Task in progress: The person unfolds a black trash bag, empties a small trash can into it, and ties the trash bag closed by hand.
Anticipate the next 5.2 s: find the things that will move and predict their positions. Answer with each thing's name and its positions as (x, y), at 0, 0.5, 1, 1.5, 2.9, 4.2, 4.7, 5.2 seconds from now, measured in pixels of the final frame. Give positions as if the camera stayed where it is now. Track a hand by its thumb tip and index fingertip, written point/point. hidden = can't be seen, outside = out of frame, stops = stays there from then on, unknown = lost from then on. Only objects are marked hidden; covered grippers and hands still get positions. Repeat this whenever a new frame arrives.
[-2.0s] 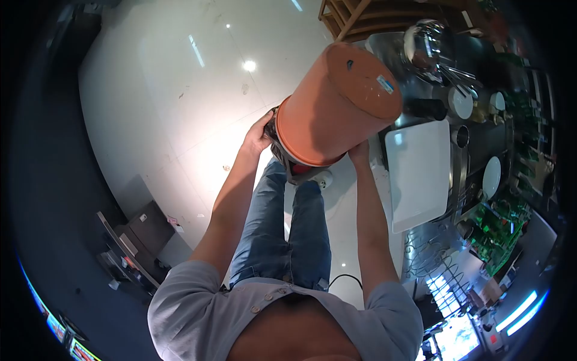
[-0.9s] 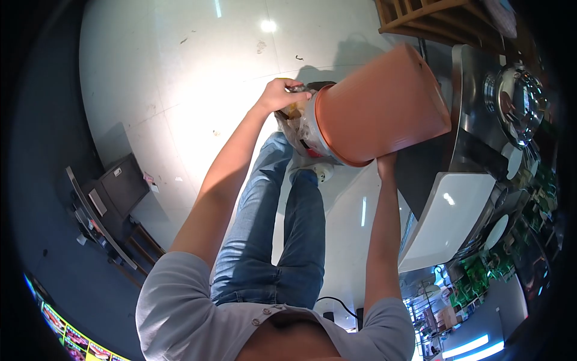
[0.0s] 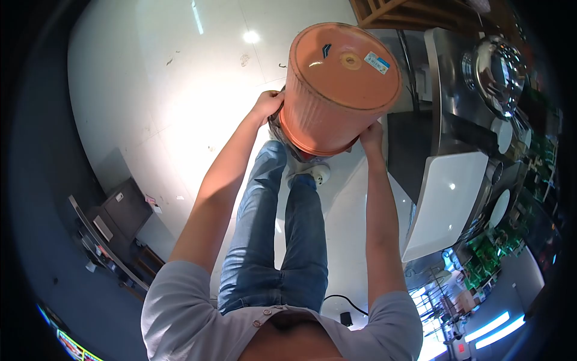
orange plastic trash can: (335, 92) (332, 76) (324, 83) (306, 90) (272, 63) (341, 105) (352, 145) (355, 145)
black trash bag: (285, 140) (306, 146) (318, 147) (334, 147) (346, 122) (309, 143) (314, 150) (347, 88)
left hand: (285, 92)/(287, 99) (288, 86)/(293, 86) (294, 103)/(295, 99) (289, 112)/(291, 110) (287, 98)/(291, 101) (295, 108)/(292, 98) (303, 118)/(306, 115) (317, 101)/(315, 104)
right hand: (362, 118)/(362, 115) (377, 114)/(372, 107) (376, 112)/(368, 106) (374, 139)/(370, 137) (385, 136)/(392, 114) (377, 115)/(370, 113) (379, 135)/(371, 134) (382, 133)/(374, 133)

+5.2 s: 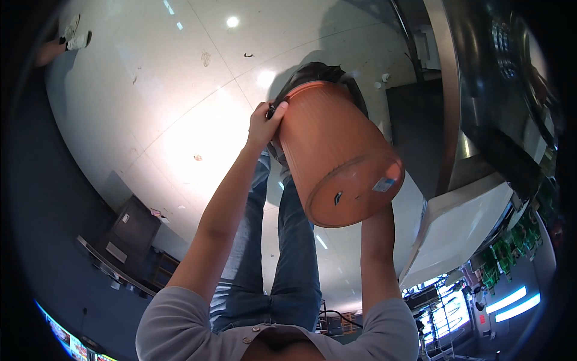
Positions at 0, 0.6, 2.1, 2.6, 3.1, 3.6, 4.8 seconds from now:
orange plastic trash can: (337, 152) (322, 129) (299, 148) (294, 149) (300, 116) (297, 99) (314, 78)
black trash bag: (317, 76) (320, 60) (323, 74) (314, 81) (299, 125) (287, 162) (291, 156)
left hand: (277, 103)/(277, 105) (271, 85)/(278, 86) (249, 94)/(266, 95) (248, 95)/(264, 100) (253, 98)/(261, 92) (257, 95)/(262, 91) (255, 91)/(265, 92)
right hand: (375, 127)/(364, 129) (381, 108)/(369, 107) (377, 114)/(373, 123) (353, 116)/(350, 122) (357, 115)/(354, 113) (345, 110)/(344, 113) (358, 120)/(349, 113)

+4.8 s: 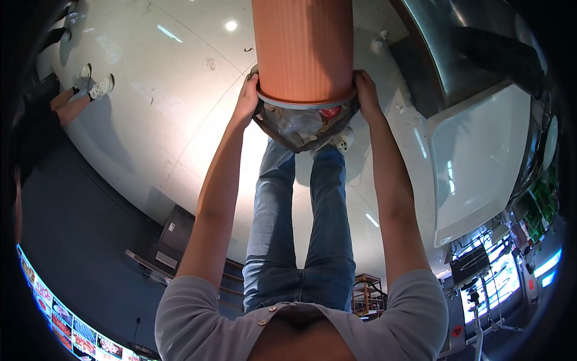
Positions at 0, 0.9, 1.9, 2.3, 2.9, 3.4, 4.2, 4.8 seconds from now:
orange plastic trash can: (304, 50) (313, 37) (324, 25) stops
black trash bag: (302, 125) (311, 100) (314, 87) (316, 84) (314, 104) (307, 103) (299, 103) (302, 97)
left hand: (251, 75)/(263, 74) (277, 64)/(279, 62) (281, 61)/(287, 59) (274, 61)/(281, 57) (245, 96)/(250, 91) (255, 89)/(259, 101) (249, 107)/(253, 100) (253, 100)/(254, 107)
right hand: (356, 76)/(348, 73) (363, 58)/(359, 58) (355, 55)/(354, 54) (359, 64)/(363, 61) (381, 104)/(381, 99) (358, 97)/(358, 110) (348, 119)/(342, 111) (356, 91)/(352, 82)

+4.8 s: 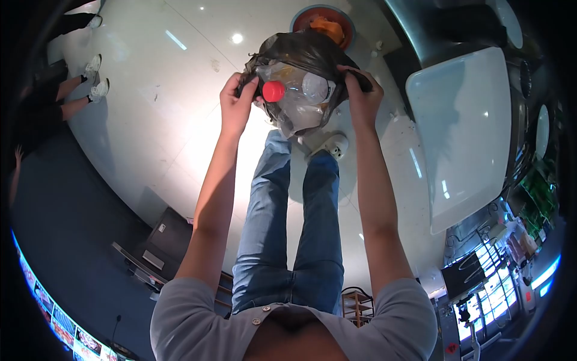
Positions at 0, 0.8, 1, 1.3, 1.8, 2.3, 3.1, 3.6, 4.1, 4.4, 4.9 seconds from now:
black trash bag: (299, 79) (294, 81) (295, 81) (293, 98) (317, 90) (305, 95) (323, 84) (328, 104) (322, 102) (313, 107) (330, 83)
left hand: (256, 80)/(256, 86) (248, 63)/(247, 66) (244, 75)/(241, 71) (271, 84)/(270, 80) (294, 90)/(295, 81) (292, 83)/(281, 33) (305, 103)/(301, 101) (319, 92)/(310, 96) (316, 97)/(308, 108) (307, 106)/(306, 115) (317, 91)/(316, 87)
right hand: (347, 77)/(344, 69) (301, 114)/(279, 94) (320, 103)/(290, 82) (304, 83)/(291, 62) (291, 101)/(292, 64) (304, 85)/(307, 77) (360, 66)/(358, 70) (352, 72)/(356, 82) (342, 74)/(350, 89) (323, 93)/(337, 100) (332, 81)/(338, 81)

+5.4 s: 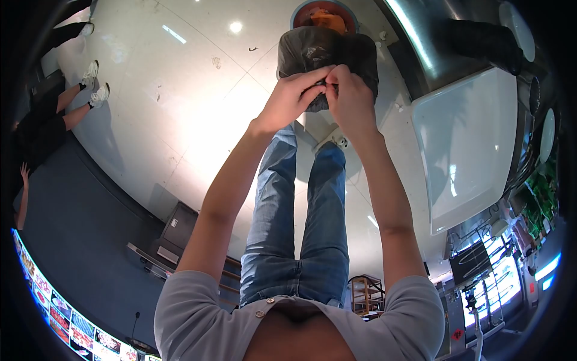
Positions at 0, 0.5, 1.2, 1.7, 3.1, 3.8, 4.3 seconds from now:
black trash bag: (326, 65) (341, 78) (337, 70) (321, 93) (326, 57) (309, 92) (310, 67)
left hand: (323, 87)/(329, 69) (332, 92)/(335, 85) (322, 105)/(342, 102) (293, 105)/(313, 96) (313, 90)/(312, 86) (302, 80)/(296, 80) (306, 72)/(305, 70)
right hand: (329, 86)/(331, 79) (343, 99)/(346, 86) (355, 93)/(336, 70) (317, 85)/(307, 82) (328, 87)/(327, 84) (315, 74)/(305, 69) (319, 60)/(318, 60)

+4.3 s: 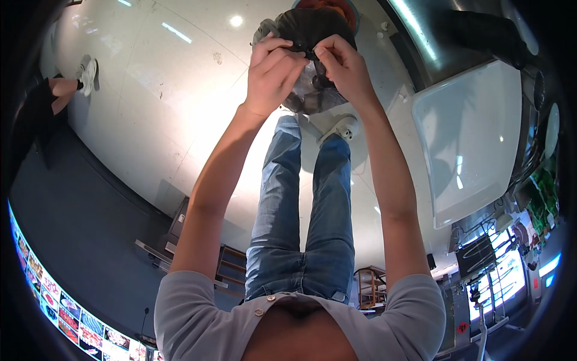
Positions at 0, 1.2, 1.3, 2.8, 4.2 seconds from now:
black trash bag: (308, 60) (321, 74) (328, 89) (411, 125) (429, 168)
left hand: (304, 65)/(303, 63) (319, 96)/(322, 91) (339, 112)/(343, 107) (414, 143)/(417, 131) (425, 198)/(432, 179)
right hand: (318, 52)/(317, 53) (333, 92)/(333, 88) (346, 114)/(348, 111) (419, 142)/(420, 140) (419, 198)/(431, 190)

